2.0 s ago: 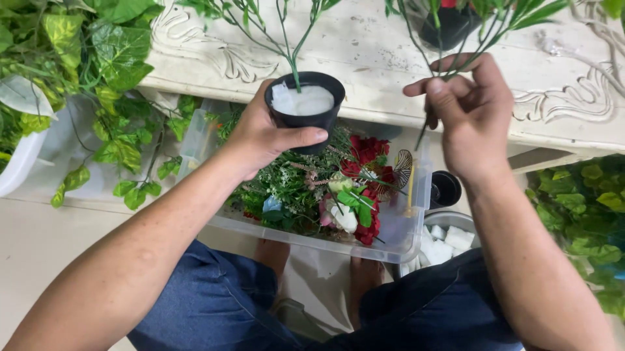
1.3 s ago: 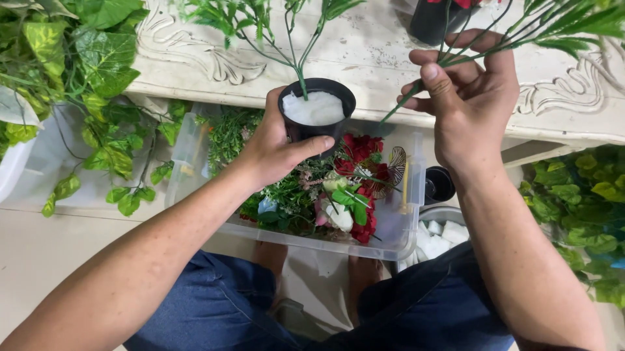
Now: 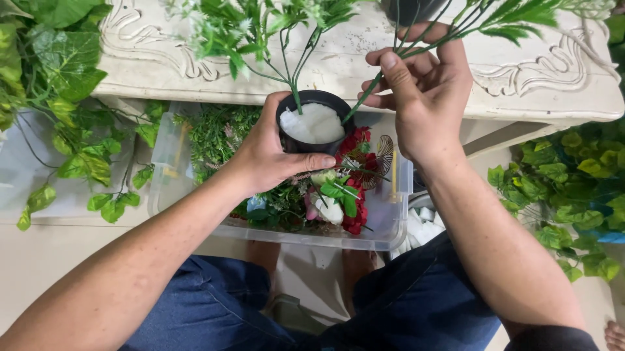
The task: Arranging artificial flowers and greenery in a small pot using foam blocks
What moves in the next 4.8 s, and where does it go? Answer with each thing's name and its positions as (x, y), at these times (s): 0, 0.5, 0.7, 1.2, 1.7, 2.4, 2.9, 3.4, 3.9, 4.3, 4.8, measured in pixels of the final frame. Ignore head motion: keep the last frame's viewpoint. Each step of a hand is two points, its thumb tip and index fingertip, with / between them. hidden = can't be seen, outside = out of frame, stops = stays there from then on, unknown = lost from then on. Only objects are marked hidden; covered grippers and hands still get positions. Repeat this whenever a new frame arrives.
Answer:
green sprig with white flowers: (269, 27) (276, 24) (271, 28) (281, 37) (284, 46) (244, 78) (247, 55) (258, 57) (272, 51) (288, 51) (280, 46)
green sprig with white flowers: (464, 24) (465, 24) (467, 27) (468, 24) (463, 22) (461, 23) (469, 28) (447, 31) (442, 37) (441, 41) (417, 45)
left hand: (330, 167)/(302, 100) (317, 163)/(301, 98) (319, 168)/(308, 102) (320, 159)/(298, 105) (331, 162)/(300, 95) (320, 168)/(320, 108) (312, 165)/(323, 132) (321, 166)/(326, 134) (324, 165)/(328, 125) (322, 161)/(327, 115) (320, 154)/(324, 110)
right hand: (387, 61)/(409, 33) (383, 67)/(402, 44) (383, 68)/(403, 43) (381, 63)/(406, 38) (386, 48)/(413, 25) (391, 46)/(419, 24) (380, 52)/(405, 34) (371, 63)/(390, 59) (374, 89)/(379, 71) (363, 80)/(369, 77) (345, 89)/(350, 90)

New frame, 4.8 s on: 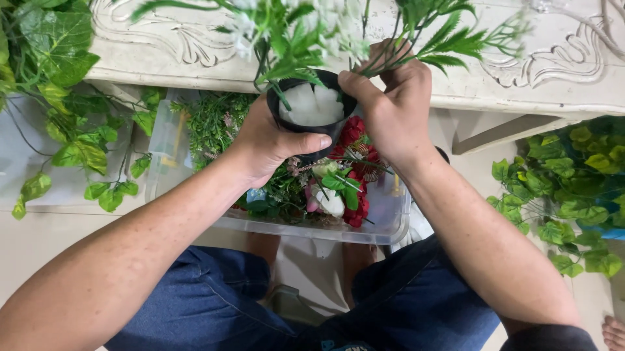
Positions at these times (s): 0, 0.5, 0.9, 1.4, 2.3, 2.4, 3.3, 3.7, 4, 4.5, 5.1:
small black pot with white foam: (311, 108) (312, 113) (308, 110) (317, 128) (315, 116) (312, 113) (305, 116) (305, 116) (307, 114) (313, 114) (315, 99)
green sprig with white flowers: (283, 34) (290, 40) (268, 37) (257, 65) (283, 38) (251, 44) (237, 43) (227, 40) (230, 41) (261, 37) (264, 31)
green sprig with white flowers: (425, 34) (417, 33) (415, 31) (434, 45) (431, 40) (428, 34) (380, 44) (387, 41) (394, 44) (411, 35) (412, 29)
left hand: (323, 147)/(328, 101) (333, 146)/(326, 105) (318, 150)/(326, 103) (325, 163)/(335, 108) (321, 154)/(330, 109) (320, 149)/(328, 110) (258, 77)/(270, 69) (244, 71)/(259, 63) (245, 67)/(260, 55) (306, 96)/(286, 71) (290, 80)/(293, 70)
right hand: (349, 80)/(355, 81) (348, 90)/(351, 93) (353, 74)/(355, 74) (362, 73)/(359, 48) (362, 84)/(392, 26) (344, 88)/(351, 50) (333, 110)/(312, 75) (334, 107)/(312, 73) (334, 106)/(314, 70) (341, 97)/(328, 72) (354, 70)/(349, 57)

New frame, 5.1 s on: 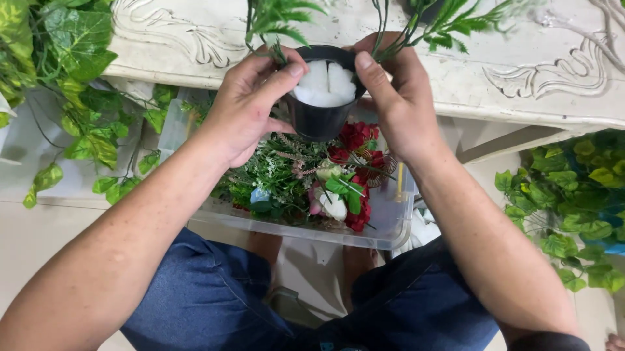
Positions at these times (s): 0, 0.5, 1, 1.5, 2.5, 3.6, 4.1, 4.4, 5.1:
small black pot with white foam: (323, 92) (319, 88) (298, 77) (299, 76) (274, 64) (273, 65) (236, 51) (241, 37) (243, 45)
green sprig with white flowers: (273, 21) (278, 20) (249, 38) (244, 40) (232, 46) outside outside outside outside
green sprig with white flowers: (425, 21) (426, 24) (349, 36) (339, 33) (314, 28) outside outside outside outside
green sprig with white flowers: hidden hidden hidden hidden (295, 155) (311, 138) (387, 99) outside outside
left hand: (298, 72)/(302, 62) (306, 86)/(302, 63) (317, 108)/(284, 33) (312, 104)/(295, 53) (290, 103)/(257, 27) (285, 110)/(251, 12) (267, 90)/(201, 7) (278, 73)/outside (292, 73)/(202, 17)
right hand: (364, 63)/(359, 50) (367, 61)/(371, 41) (367, 72)/(349, 42) (304, 169)/(296, 163) (318, 107)/(311, 110) (354, 146)/(347, 147) (463, 104)/(435, 77) (564, 30)/(516, 36) outside

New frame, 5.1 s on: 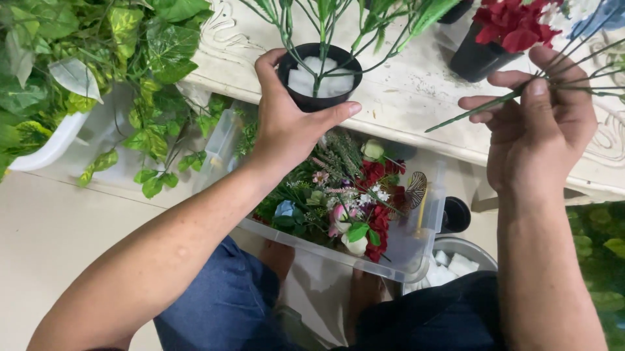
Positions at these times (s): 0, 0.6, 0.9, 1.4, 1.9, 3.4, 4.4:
small black pot with white foam: (320, 79) (323, 71) (322, 68) (338, 77) (352, 103) (375, 186) (381, 179)
green sprig with white flowers: (288, 20) (288, 16) (286, 16) (316, 22) (387, 30) (322, 107) (358, 73)
green sprig with white flowers: (376, 24) (382, 22) (382, 24) (398, 36) (329, 30) (546, 164) (537, 148)
green sprig with white flowers: (576, 73) (561, 64) (556, 65) (558, 63) (572, 70) (463, 64) (472, 68)
left hand: (354, 107)/(294, 53) (364, 95)/(286, 40) (363, 91)/(283, 38) (362, 108)/(302, 38) (359, 133)/(346, 57) (365, 202)/(388, 166) (362, 198)/(385, 160)
right hand: (539, 79)/(544, 53) (509, 83)/(509, 60) (504, 85)/(503, 63) (525, 79)/(527, 58) (507, 86)/(506, 63) (408, 105)/(435, 108) (442, 169)/(452, 167)

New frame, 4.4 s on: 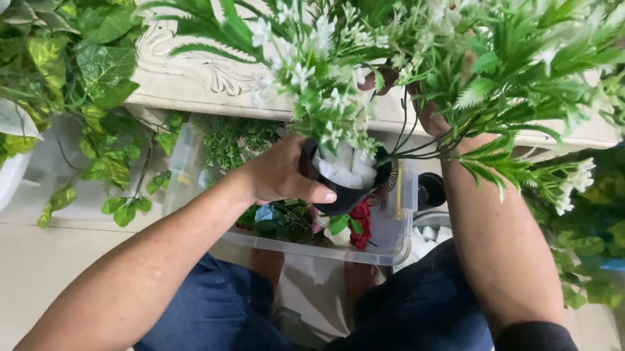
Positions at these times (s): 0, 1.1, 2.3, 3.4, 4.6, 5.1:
small black pot with white foam: (347, 175) (348, 179) (316, 124) (349, 149) (354, 147) (348, 150)
green sprig with white flowers: (303, 68) (328, 85) (299, 63) (326, 30) (322, 61) (313, 69)
green sprig with white flowers: (498, 122) (509, 139) (451, 83) (467, 102) (455, 85) (453, 77)
green sprig with white flowers: (430, 39) (430, 50) (478, 44) (458, 22) (407, 38) (393, 57)
left hand: (330, 199)/(349, 155) (338, 205)/(361, 145) (342, 163)/(292, 83) (381, 192)/(326, 103) (384, 194)/(329, 107) (382, 191)/(329, 116)
right hand: (415, 149)/(425, 145) (485, 62)/(483, 48) (492, 123)/(490, 82) (532, 148)/(515, 103) (443, 66)/(428, 24) (408, 49)/(394, 42)

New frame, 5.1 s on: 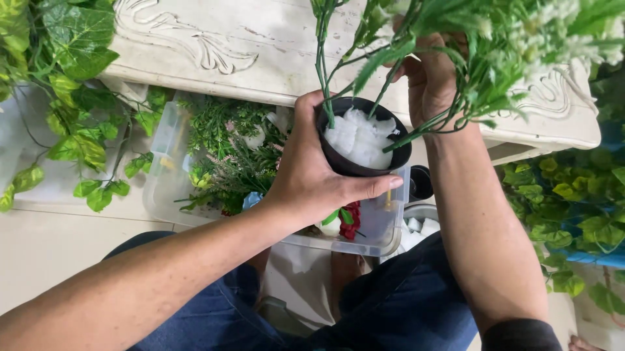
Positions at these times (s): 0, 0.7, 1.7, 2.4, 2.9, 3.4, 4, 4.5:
small black pot with white foam: (362, 139) (347, 134) (342, 130) (335, 121) (327, 113) (311, 87) (325, 95) (328, 95)
green sprig with white flowers: (332, 49) (307, 46) (300, 45) (292, 37) (286, 33) (243, 9) (262, 6) (254, 8)
green sprig with white flowers: (483, 68) (435, 46) (427, 42) (430, 32) (414, 30) (393, 2) (437, 15) (423, 7)
green sprig with white flowers: (405, 44) (383, 22) (366, 26) (356, 25) (349, 27) outside (342, 6) (334, 1)
left hand: (397, 185)/(342, 102) (385, 165)/(334, 114) (378, 158)/(328, 112) (371, 149)/(319, 102) (366, 143)/(309, 88) (356, 120)/(278, 55) (366, 134)/(292, 64) (365, 133)/(300, 69)
right hand: (422, 37)/(407, 28) (381, 41)/(387, 41) (359, 56)/(368, 60) (351, 64)/(359, 68) (343, 71)/(355, 74) (397, 76)/(387, 39) (382, 67)/(366, 43) (375, 63)/(361, 24)

